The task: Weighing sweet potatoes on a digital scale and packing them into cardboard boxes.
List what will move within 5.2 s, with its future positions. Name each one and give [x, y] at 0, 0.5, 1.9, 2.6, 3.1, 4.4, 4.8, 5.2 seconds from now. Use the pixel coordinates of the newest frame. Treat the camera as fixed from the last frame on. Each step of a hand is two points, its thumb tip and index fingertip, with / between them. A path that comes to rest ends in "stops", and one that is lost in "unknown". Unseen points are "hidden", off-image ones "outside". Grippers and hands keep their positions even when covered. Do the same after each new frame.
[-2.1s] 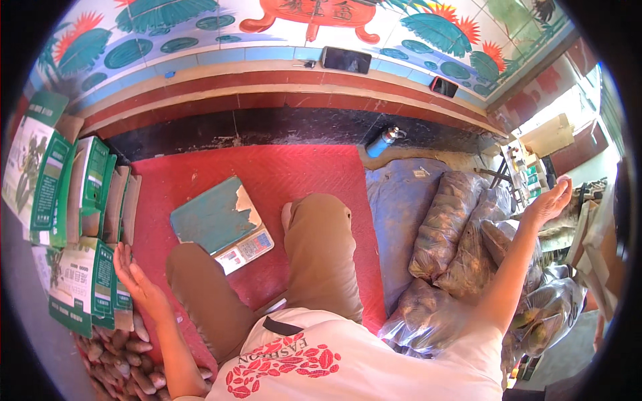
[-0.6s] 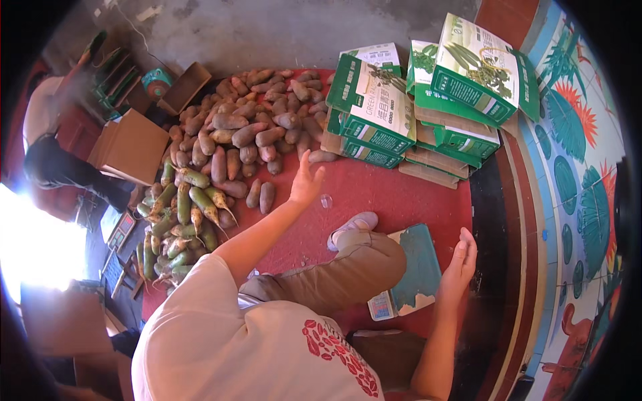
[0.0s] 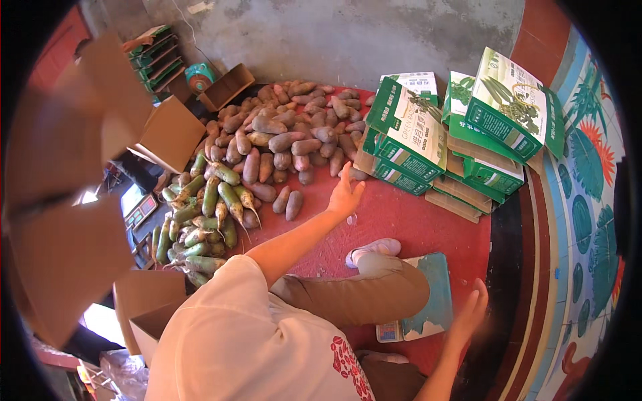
green and white radish gift box: [512, 102] [512, 102] [512, 102] [512, 102] [439, 199] [491, 194] [555, 122] [538, 129]
left hand: [364, 186]/[348, 163] [357, 187]/[344, 161] [359, 237]/[355, 224] [374, 187]/[365, 164] [442, 208]/[430, 173] [438, 215]/[419, 166] [496, 124]/[490, 79] [473, 144]/[469, 114]
right hand: [479, 291]/[479, 280] [481, 291]/[481, 281] [483, 299]/[480, 290] [481, 301]/[478, 291] [490, 249]/[492, 251] [551, 244]/[553, 237] [603, 176]/[604, 177] [561, 148]/[560, 144]

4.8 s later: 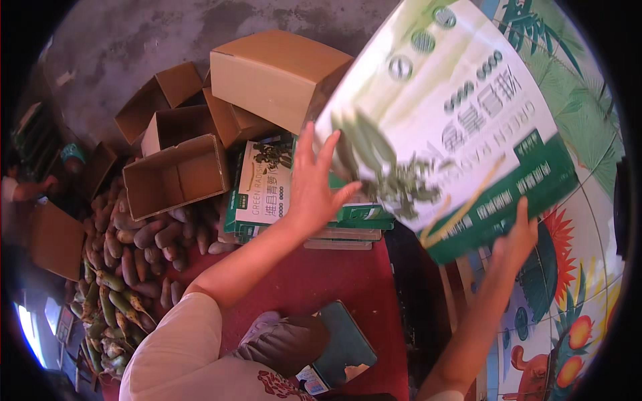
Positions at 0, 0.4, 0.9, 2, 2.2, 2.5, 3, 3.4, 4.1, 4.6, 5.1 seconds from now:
green and white radish gift box: [446, 130] [423, 133] [399, 123] [407, 100] [406, 89] [406, 90] [403, 119] [400, 117] [405, 84] [402, 91] [402, 91]
left hand: [352, 186]/[332, 132] [331, 208]/[320, 171] [329, 225]/[322, 191] [303, 110]/[309, 82] [303, 111]/[307, 86] [308, 111]/[315, 81] [362, 144]/[376, 118] [339, 135]/[344, 110] [389, 130]/[386, 95] [369, 154]/[368, 119] [294, 231]/[297, 203]
right hand: [525, 200]/[525, 194] [458, 163]/[456, 157] [425, 152]/[424, 144] [430, 109]/[429, 111] [425, 107]/[427, 107] [408, 105]/[425, 98] [429, 156]/[446, 149] [429, 163]/[446, 165] [414, 179]/[420, 166] [414, 242]/[416, 231] [363, 338]/[362, 327]

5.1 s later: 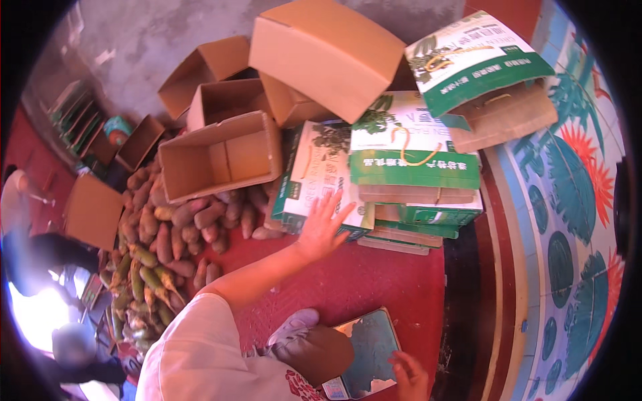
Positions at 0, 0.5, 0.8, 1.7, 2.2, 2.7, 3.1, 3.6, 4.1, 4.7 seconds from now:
left hand: [346, 232]/[353, 202] [223, 201]/[222, 187] [214, 195]/[215, 185] [270, 285]/[275, 260] [300, 334]/[312, 303] [303, 335]/[316, 299] [314, 347]/[332, 324] [334, 364]/[355, 341] [242, 267]/[243, 247] [217, 296]/[212, 287]
right hand: [400, 366]/[401, 353] [366, 383]/[368, 372] [368, 384]/[370, 374] [326, 396]/[328, 392] outside outside outside outside/[288, 398] outside outside

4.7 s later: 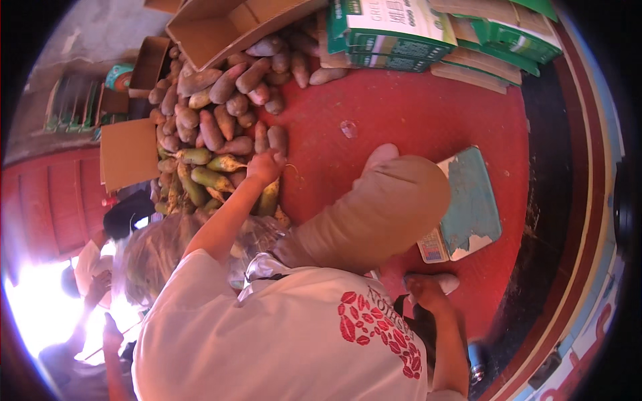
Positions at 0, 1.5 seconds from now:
left hand: [288, 156]/[280, 148] [386, 235]/[380, 185]
right hand: [410, 289]/[408, 283] [378, 325]/[374, 323]

